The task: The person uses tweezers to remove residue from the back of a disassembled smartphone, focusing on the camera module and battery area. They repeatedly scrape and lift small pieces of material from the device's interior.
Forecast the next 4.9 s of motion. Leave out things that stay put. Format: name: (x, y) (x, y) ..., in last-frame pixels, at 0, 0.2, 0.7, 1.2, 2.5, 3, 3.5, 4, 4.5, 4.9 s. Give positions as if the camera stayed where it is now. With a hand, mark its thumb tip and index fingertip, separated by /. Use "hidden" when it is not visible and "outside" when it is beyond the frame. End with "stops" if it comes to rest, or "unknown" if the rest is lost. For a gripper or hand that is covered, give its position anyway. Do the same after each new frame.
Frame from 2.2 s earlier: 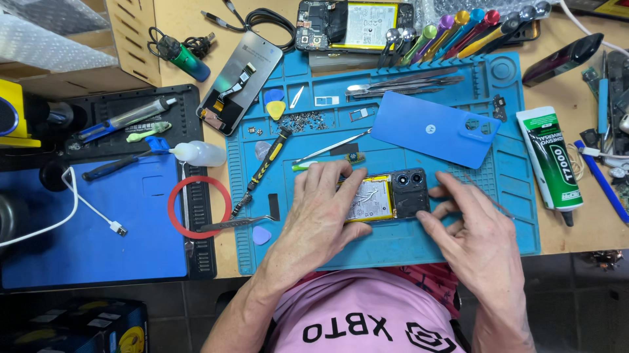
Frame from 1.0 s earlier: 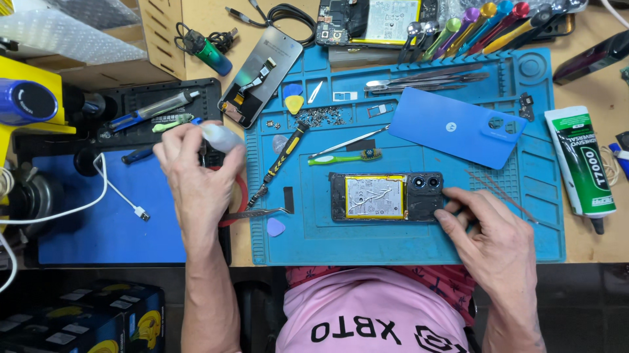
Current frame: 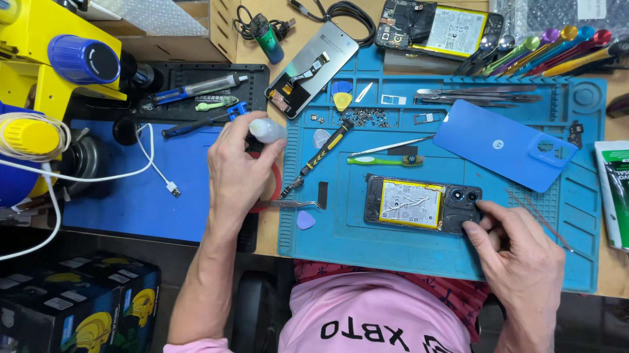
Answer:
thin metal scraping tool: (391, 146) (391, 146) (391, 146) (391, 146) (391, 146) (391, 146) (391, 146) (391, 146) (388, 137) (400, 166)
open smartphone with yellow-edged battery: (423, 206) (423, 206) (424, 204) (425, 205) (432, 203) (428, 203) (434, 201) (438, 202) stops
left hand: (280, 143)/(265, 118) (279, 134)/(265, 109) (417, 223)/(417, 198) (457, 194)/(463, 180) (459, 185)/(468, 185) (457, 197)/(465, 188) (391, 142)/(396, 140) (364, 135)/(369, 142) (361, 132)/(361, 139) (417, 158)/(422, 159)
right hand: (470, 220)/(478, 205) (466, 222)/(477, 203) (438, 231)/(456, 188) (456, 230)/(491, 185) (460, 230)/(493, 182) (462, 228)/(472, 191) (483, 208)/(486, 181) (468, 235)/(491, 185) (469, 231)/(494, 185) (472, 231)/(492, 184)

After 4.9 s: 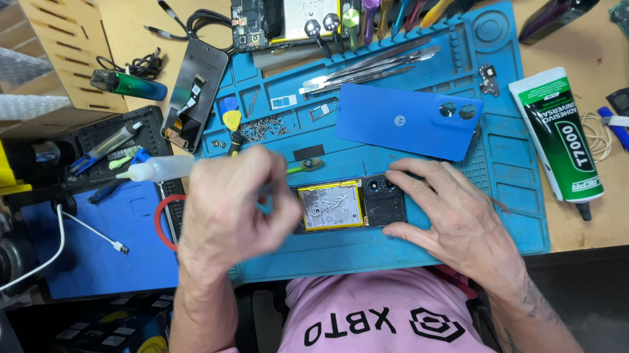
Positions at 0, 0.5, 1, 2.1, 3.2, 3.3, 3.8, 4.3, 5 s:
thin metal scraping tool: (263, 194) (332, 212) (336, 207) (337, 204) (349, 211) (349, 209) (349, 206) (325, 235) (346, 219)
left hand: (276, 182)/(273, 186) (357, 197)/(362, 200) (358, 196)/(355, 201) (352, 195)/(354, 197) (358, 198)/(357, 207) (355, 199)/(356, 206) (360, 192)/(358, 203) (360, 232)/(361, 234) (364, 201)/(360, 210)
right hand: (382, 228)/(390, 173) (380, 224)/(390, 171) (377, 221)/(389, 170) (378, 221)/(387, 170) (379, 220)/(388, 169) (378, 222)/(387, 170) (379, 218)/(389, 169) (381, 226)/(390, 220) (378, 220)/(402, 177)

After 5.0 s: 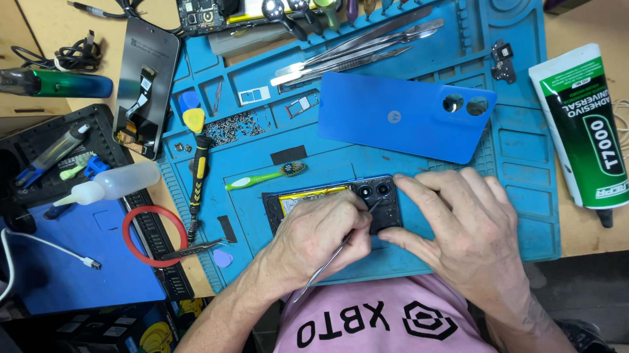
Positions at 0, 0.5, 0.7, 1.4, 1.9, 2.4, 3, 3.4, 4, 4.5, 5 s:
thin metal scraping tool: (337, 252) (337, 248) (336, 246) (331, 250) (327, 247) (327, 246) (298, 240) (290, 242) (252, 310) (219, 300) (231, 305)
left hand: (358, 214)/(354, 228) (360, 213)/(360, 226) (356, 214)/(360, 226) (362, 220)/(358, 230) (360, 227)/(356, 236) (360, 227)/(353, 233) (337, 217)/(332, 220) (330, 219)/(326, 225) (296, 282)/(288, 284) (250, 272)/(243, 277) (260, 274)/(254, 282)
right hand: (375, 232)/(401, 182) (376, 234)/(402, 179) (376, 233)/(402, 179) (378, 221)/(402, 192) (381, 221)/(403, 193) (380, 222)/(402, 197) (392, 186)/(404, 217) (421, 220)/(447, 210) (402, 236)/(395, 230) (402, 238)/(388, 234) (367, 249)/(386, 185)

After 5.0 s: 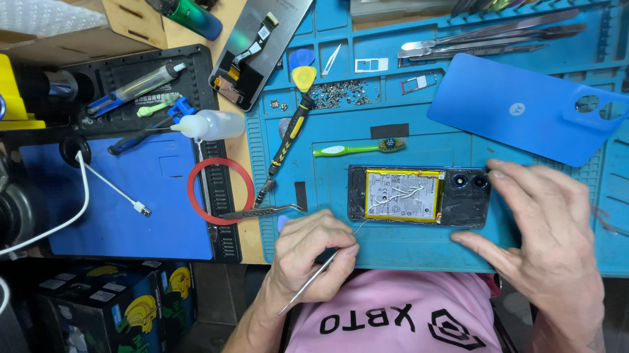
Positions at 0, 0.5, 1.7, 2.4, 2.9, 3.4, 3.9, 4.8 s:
thin metal scraping tool: (323, 266) (378, 266) (447, 228) (442, 225) (440, 215) (437, 214) (434, 215) (445, 218)
left hand: (357, 239)/(350, 247) (413, 239)/(406, 245) (489, 227)/(476, 233) (484, 225)/(468, 234) (483, 225)/(456, 231) (482, 221)/(457, 229) (478, 220)/(455, 230) (490, 222)/(464, 231)
right hand: (452, 237)/(495, 174) (463, 234)/(541, 165) (485, 218)/(496, 181) (486, 217)/(496, 180) (488, 216)/(497, 182) stops

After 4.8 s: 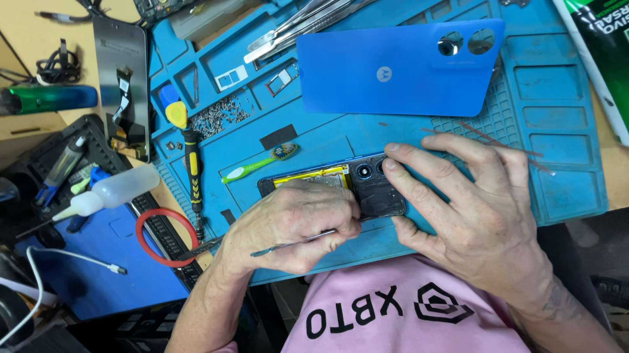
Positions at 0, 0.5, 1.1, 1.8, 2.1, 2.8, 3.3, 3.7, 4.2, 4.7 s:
thin metal scraping tool: (313, 237) (316, 238) (318, 242) (275, 224) (274, 224) (280, 228) (287, 229) (291, 232) stops
left hand: (352, 232)/(347, 239) (358, 230)/(350, 241) (362, 231)/(352, 239) (325, 233)/(319, 226) (321, 232)/(315, 225) (329, 235)/(311, 238) (333, 235)/(317, 240) (336, 236)/(321, 240) (333, 232)/(318, 239) (333, 238)/(319, 243)
right hand: (390, 204)/(389, 164) (391, 200)/(387, 164) (389, 203)/(385, 165) (388, 205)/(377, 215) (405, 209)/(403, 225) (382, 229)/(393, 230) (383, 220)/(398, 230) (384, 208)/(411, 233) stops

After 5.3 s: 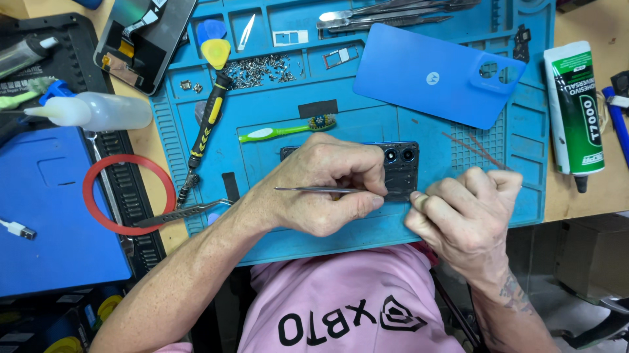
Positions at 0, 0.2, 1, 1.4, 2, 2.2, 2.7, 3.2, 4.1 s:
thin metal scraping tool: (336, 190) (337, 190) (338, 194) (340, 197) (347, 204) (347, 204) (363, 202) (366, 199) (340, 185)
left hand: (376, 200)/(371, 200) (377, 201)/(370, 202) (375, 203)/(368, 204) (375, 201)/(373, 207) (374, 207)/(372, 211) (375, 206)/(375, 212) (390, 195)/(392, 203) (392, 188)/(398, 195) (386, 183)/(374, 187)
right hand: (414, 184)/(430, 215) (402, 194)/(417, 214) (412, 183)/(420, 204) (419, 195)/(407, 190) (419, 215)/(401, 192) (421, 215)/(405, 177) (410, 187)/(422, 146) (409, 182)/(416, 150) (438, 157)/(445, 177)

